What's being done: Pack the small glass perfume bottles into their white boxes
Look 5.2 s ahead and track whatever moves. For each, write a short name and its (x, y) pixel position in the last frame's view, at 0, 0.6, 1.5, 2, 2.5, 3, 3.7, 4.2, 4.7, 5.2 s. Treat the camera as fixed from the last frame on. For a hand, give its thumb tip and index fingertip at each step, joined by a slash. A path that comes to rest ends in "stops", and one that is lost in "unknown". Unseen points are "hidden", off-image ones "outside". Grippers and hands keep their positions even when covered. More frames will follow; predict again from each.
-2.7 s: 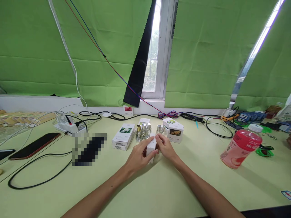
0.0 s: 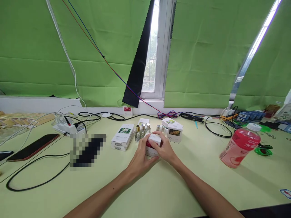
white perfume box with red flower picture: (153, 145) (153, 145) (165, 140) (168, 141) (171, 140) (172, 139) (172, 139) (173, 137) stops
left hand: (156, 156)/(150, 134) (156, 154)/(151, 136) (155, 152)/(150, 135) (154, 151)/(151, 138) (154, 151)/(152, 140) (154, 152)/(154, 141) (154, 152)/(155, 143) (154, 152)/(155, 143) (154, 153)/(155, 144) (155, 154)/(156, 146)
right hand: (150, 141)/(151, 134) (150, 143)/(150, 136) (164, 134)/(160, 131) (166, 134)/(165, 132) (170, 133)/(168, 131) (171, 133)/(169, 131) (168, 137)/(170, 123) (171, 138)/(170, 123) (170, 138)/(170, 123) (169, 137)/(170, 124)

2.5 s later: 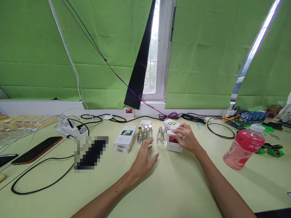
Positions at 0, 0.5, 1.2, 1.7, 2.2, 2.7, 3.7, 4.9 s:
left hand: (157, 153)/(155, 142) (157, 153)/(156, 143) (157, 154)/(157, 144) (157, 154)/(157, 144) (157, 154)/(158, 146) (158, 156)/(159, 148) (159, 157)/(160, 151) (159, 159)/(160, 153)
right hand: (172, 134)/(170, 132) (173, 134)/(172, 132) (170, 139)/(172, 124) (173, 139)/(172, 125) (172, 139)/(172, 125) (171, 138)/(172, 125) (167, 132)/(165, 126) (160, 131)/(158, 130)

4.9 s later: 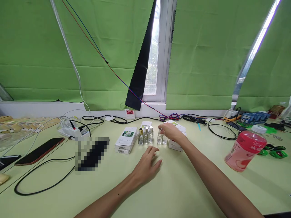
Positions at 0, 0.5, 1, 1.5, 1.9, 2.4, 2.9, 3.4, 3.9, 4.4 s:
white perfume box with green floral picture: (126, 137) (126, 137) (126, 137) (126, 137) (126, 137) (126, 137) (126, 138) (127, 137) (128, 131) (146, 135)
small glass perfume bottle with silver cap: (160, 137) (156, 137) (155, 137) (156, 131) stops
left hand: (160, 160)/(161, 154) (160, 160)/(161, 154) (160, 161)/(161, 155) (160, 160)/(161, 156) (162, 161)/(161, 167) (161, 159)/(158, 168) (139, 139)/(138, 133) (132, 140)/(125, 131) (133, 135)/(122, 126) (150, 144)/(137, 129)
right hand: (161, 132)/(159, 131) (158, 132)/(156, 131) (157, 132)/(156, 131) (156, 131)/(156, 126) (151, 140)/(152, 143) (152, 152)/(154, 153) (148, 155)/(149, 157) (147, 156)/(149, 159) (146, 157)/(148, 160) (156, 140)/(154, 135)

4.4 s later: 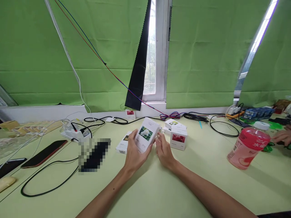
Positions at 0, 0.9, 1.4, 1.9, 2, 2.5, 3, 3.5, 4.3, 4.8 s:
white perfume box with green floral picture: (146, 135) (152, 142) (150, 144) (150, 145) (150, 146) (149, 148) stops
left hand: (150, 144)/(137, 129) (157, 152)/(146, 131) (155, 153)/(144, 130) (154, 152)/(148, 133) (155, 152)/(147, 133) (154, 150)/(145, 138) (147, 142)/(145, 142) (148, 141)/(142, 143) (150, 143)/(148, 133) (150, 143)/(148, 134)
right hand: (157, 139)/(154, 134) (151, 146)/(154, 129) (148, 149)/(150, 132) (147, 151)/(148, 132) (147, 151)/(148, 133) (149, 148)/(150, 136) (157, 139)/(153, 138) stops

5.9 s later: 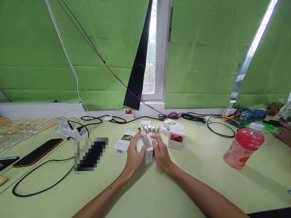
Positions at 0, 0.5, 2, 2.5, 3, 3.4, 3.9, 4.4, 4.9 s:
small glass perfume bottle with silver cap: (159, 131) (159, 131) (159, 136) stops
left hand: (143, 145)/(144, 138) (143, 144)/(143, 139) (143, 143)/(143, 139) (143, 144)/(143, 139) (144, 143)/(143, 139) (145, 142)/(144, 139) (146, 141)/(144, 138) (147, 141)/(145, 137) (151, 145)/(145, 137)
right hand: (153, 140)/(150, 139) (157, 138)/(154, 132) (160, 140)/(156, 129) (165, 140)/(158, 129) (167, 140)/(158, 129) (166, 140)/(159, 128) (164, 139)/(159, 128) (162, 138)/(156, 129) (160, 137)/(156, 127)

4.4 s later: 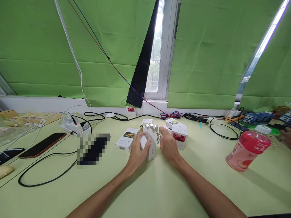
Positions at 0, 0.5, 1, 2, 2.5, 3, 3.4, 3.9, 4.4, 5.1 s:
white perfume box with green floral picture: (150, 146) (150, 146) (150, 146) (147, 154) (145, 160) stops
small glass perfume bottle with silver cap: (161, 136) (160, 135) (161, 135) (160, 136) (158, 139) (158, 140) (157, 140) (158, 141) (158, 144) (158, 147)
left hand: (149, 139)/(147, 135) (153, 143)/(147, 135) (155, 146)/(148, 135) (153, 150)/(148, 143) (152, 157)/(148, 148) (153, 161)/(149, 152) (154, 159)/(150, 151) (155, 159)/(152, 150) (157, 156)/(152, 149) (150, 139)/(151, 149)
right hand: (164, 137)/(158, 128) (162, 136)/(158, 126) (161, 137)/(159, 127) (160, 141)/(158, 133) (157, 141)/(157, 131) (156, 139)/(157, 129) (156, 138)/(157, 129) (158, 136)/(159, 131) (158, 136)/(160, 133) (157, 138)/(161, 137)

